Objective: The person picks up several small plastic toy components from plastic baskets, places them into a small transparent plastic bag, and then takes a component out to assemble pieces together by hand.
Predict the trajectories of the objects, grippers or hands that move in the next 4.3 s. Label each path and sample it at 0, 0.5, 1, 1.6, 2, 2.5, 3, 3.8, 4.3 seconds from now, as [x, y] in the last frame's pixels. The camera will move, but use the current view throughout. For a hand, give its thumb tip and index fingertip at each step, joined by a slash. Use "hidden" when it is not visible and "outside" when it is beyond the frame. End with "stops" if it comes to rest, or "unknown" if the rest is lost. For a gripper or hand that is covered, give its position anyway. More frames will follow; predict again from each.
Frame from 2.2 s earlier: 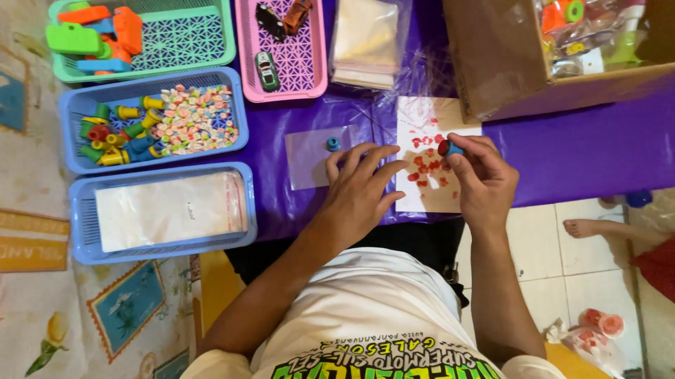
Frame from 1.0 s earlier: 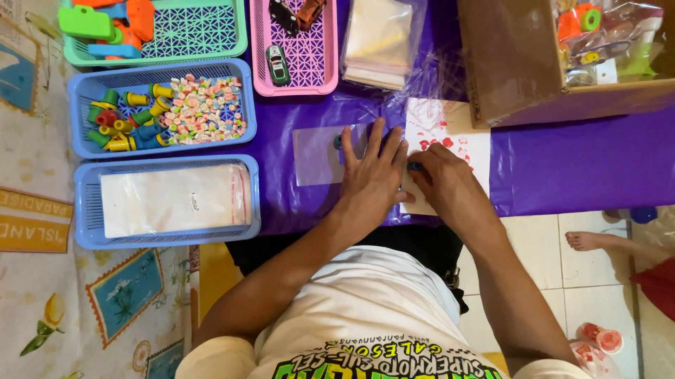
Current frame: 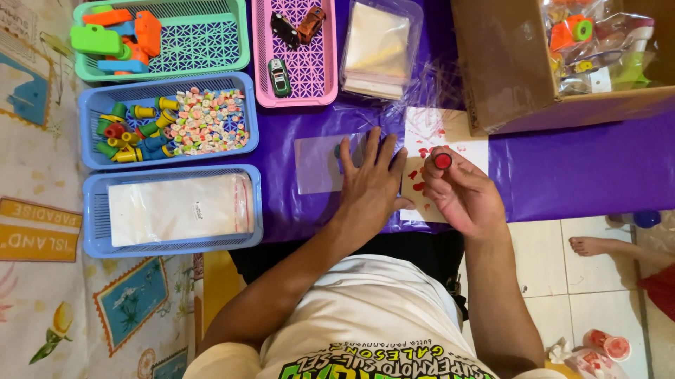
blue toy stamp with red ink face: [442, 161] [443, 167] [425, 157] [418, 156] [451, 142] [409, 168] [384, 190] [379, 189] [378, 194]
yellow stamp cap: hidden hidden hidden hidden hidden [350, 204] [358, 197] [360, 193] [367, 195]
left hand: [411, 206]/[404, 153] [410, 206]/[402, 154] [408, 207]/[401, 153] [408, 208]/[403, 154] [405, 190]/[404, 151] [355, 215]/[349, 195] [363, 208]/[361, 183] [368, 201]/[360, 179] [369, 200]/[365, 182]
right hand: [451, 164]/[436, 154] [448, 168]/[439, 158] [423, 160]/[425, 150] [414, 160]/[416, 150] [458, 151]/[447, 139] [423, 167]/[409, 161] [394, 188]/[381, 179] [384, 192]/[377, 178] [382, 198]/[377, 183]

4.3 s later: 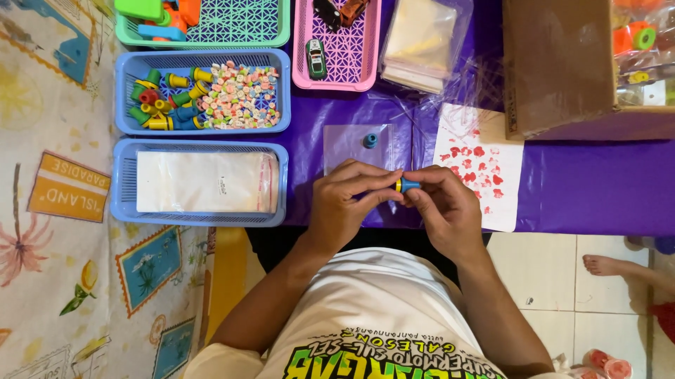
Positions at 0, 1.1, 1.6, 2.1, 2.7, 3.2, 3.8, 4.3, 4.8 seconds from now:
blue toy stamp with red ink face: [410, 185] [421, 180] [419, 181] [417, 181] [416, 184] [414, 181] [405, 179] [401, 174] [408, 178]
left hand: [401, 191]/[401, 172] [410, 193]/[407, 165] [409, 189]/[406, 164] [408, 190]/[406, 164] [414, 193]/[417, 169] [411, 190]/[412, 165] [409, 191]/[406, 157] [405, 186]/[402, 159] [402, 183]/[391, 152]
right hand: [412, 190]/[409, 174] [419, 181]/[422, 170] [416, 182]/[420, 172] [415, 183]/[420, 171] [419, 179]/[423, 173] [419, 175]/[421, 168] [418, 173]/[422, 170] [418, 174]/[419, 169] [407, 187]/[408, 164]

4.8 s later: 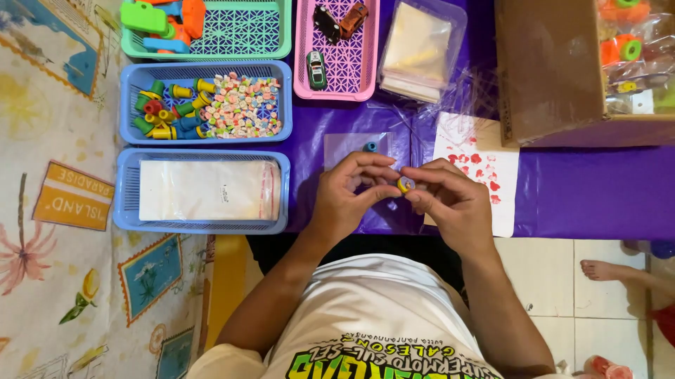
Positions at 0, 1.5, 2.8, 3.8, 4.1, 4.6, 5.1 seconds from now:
yellow stamp cap: [403, 186] [419, 188] [422, 186] [420, 183] [421, 186] [417, 187] [412, 186]
left hand: [402, 189]/[391, 159] [405, 197]/[401, 166] [404, 192]/[409, 177] [404, 190]/[410, 177] [404, 191]/[404, 171] stops
right hand: [407, 193]/[407, 171] [413, 196]/[421, 177] stops

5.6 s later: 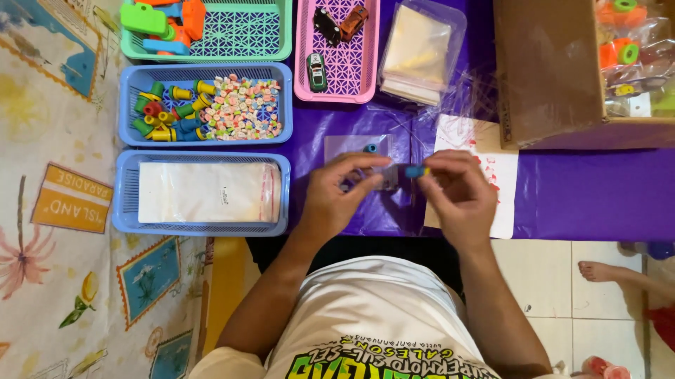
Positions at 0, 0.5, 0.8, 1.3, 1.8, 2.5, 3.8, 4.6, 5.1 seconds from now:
blue toy stamp with red ink face: [415, 172] [403, 176] [396, 175] [413, 182] [406, 164] [395, 174] [394, 154] [381, 150] [382, 138]
yellow stamp cap: [426, 172] [399, 172] [392, 173] [402, 179] [395, 163] [391, 176] [386, 152] [373, 152] [378, 135]
blue toy stamp without cap: [370, 148] [369, 153] [362, 164] [371, 202] stops
small transparent plastic bag: [358, 156] [358, 156] [358, 156] [358, 156] [358, 160] [364, 151] [371, 141] [365, 138] [363, 133]
left hand: [383, 177]/[387, 158] [374, 159]/[374, 144] [355, 161]/[364, 154] [376, 209]/[380, 198] [380, 173]/[376, 159] [382, 165]/[385, 159] [388, 171]/[387, 154] [376, 172]/[375, 138] [371, 165]/[372, 153]
right hand: [422, 175]/[430, 161] [392, 182]/[396, 161] [395, 178]/[388, 160] [408, 186]/[403, 174] [400, 170]/[397, 156] [401, 173]/[392, 169] [392, 165]/[398, 152] [382, 159]/[395, 146] [383, 149]/[394, 147]

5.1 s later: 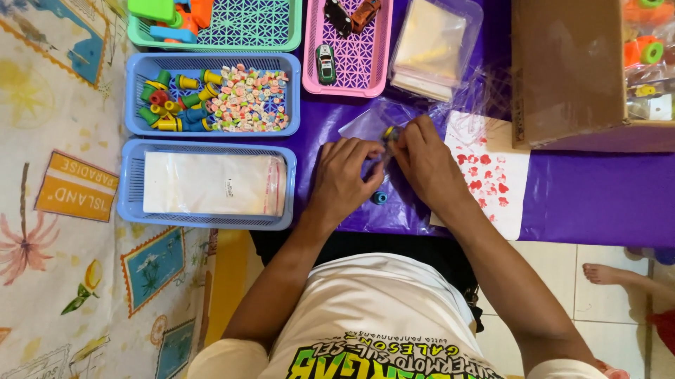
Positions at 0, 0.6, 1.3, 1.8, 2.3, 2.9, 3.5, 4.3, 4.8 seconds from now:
blue toy stamp with red ink face: [392, 135] [389, 135] [385, 133] [385, 133] [385, 133] [385, 144] [403, 158] [391, 179] [389, 175]
yellow stamp cap: [388, 132] [385, 130] [381, 128] [381, 128] [381, 128] [380, 140] [382, 159] [386, 187] [385, 183]
blue toy stamp without cap: [379, 197] [379, 197] [393, 173] [392, 156] [392, 155] [392, 154] [402, 167] [395, 172] [394, 167]
small transparent plastic bag: [374, 130] [378, 128] [380, 132] [380, 131] [384, 132] [396, 141] [410, 166] [399, 163] [396, 152]
left hand: [380, 162]/[382, 150] [378, 156]/[379, 154] [385, 155]/[383, 150] [384, 155]/[382, 150] [381, 155]/[381, 151] [383, 154]/[380, 149] [413, 215]/[398, 136] [389, 166]/[390, 161] [382, 161]/[377, 151]
right hand: [393, 146]/[404, 144] [392, 149]/[396, 141] [389, 182]/[390, 164] [390, 161]/[400, 154] [384, 159]/[392, 159] [410, 157]/[416, 142] [435, 152]/[436, 137] [413, 169]/[415, 166] [388, 191]/[406, 158]

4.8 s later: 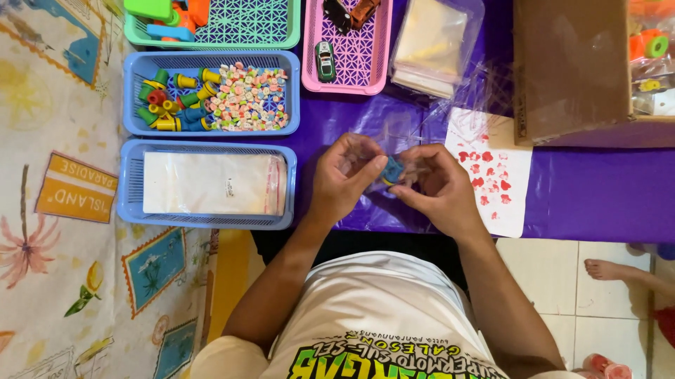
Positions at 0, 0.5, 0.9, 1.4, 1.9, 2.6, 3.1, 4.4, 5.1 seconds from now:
blue toy stamp with red ink face: [391, 173] [397, 174] [393, 171] [403, 162] [400, 162] [391, 159] [406, 152] [403, 162] [399, 161]
yellow stamp cap: [387, 181] [391, 183] [386, 179] hidden hidden [386, 166] [401, 160] [395, 168] [398, 170]
blue toy stamp without cap: [395, 165] [401, 167] [400, 168] hidden hidden [379, 162] [384, 166] [388, 173] [388, 179]
small transparent plastic bag: [398, 149] [392, 151] [394, 150] [387, 139] [390, 145] [380, 136] [374, 136] [386, 151] [385, 154]
left hand: [383, 159]/[379, 149] [394, 167]/[383, 141] [382, 164]/[382, 156] [392, 163]/[391, 147] [391, 163]/[386, 148] [375, 152]/[375, 143] [380, 155]/[386, 145] [386, 169]/[386, 160] [390, 172]/[387, 161]
right hand: [390, 190]/[408, 156] [399, 178]/[408, 158] [390, 185]/[404, 156] [396, 174]/[413, 149] [390, 175]/[410, 151] [393, 173]/[401, 160] [397, 171]/[406, 157] [397, 171]/[406, 158] [406, 163]/[405, 154]

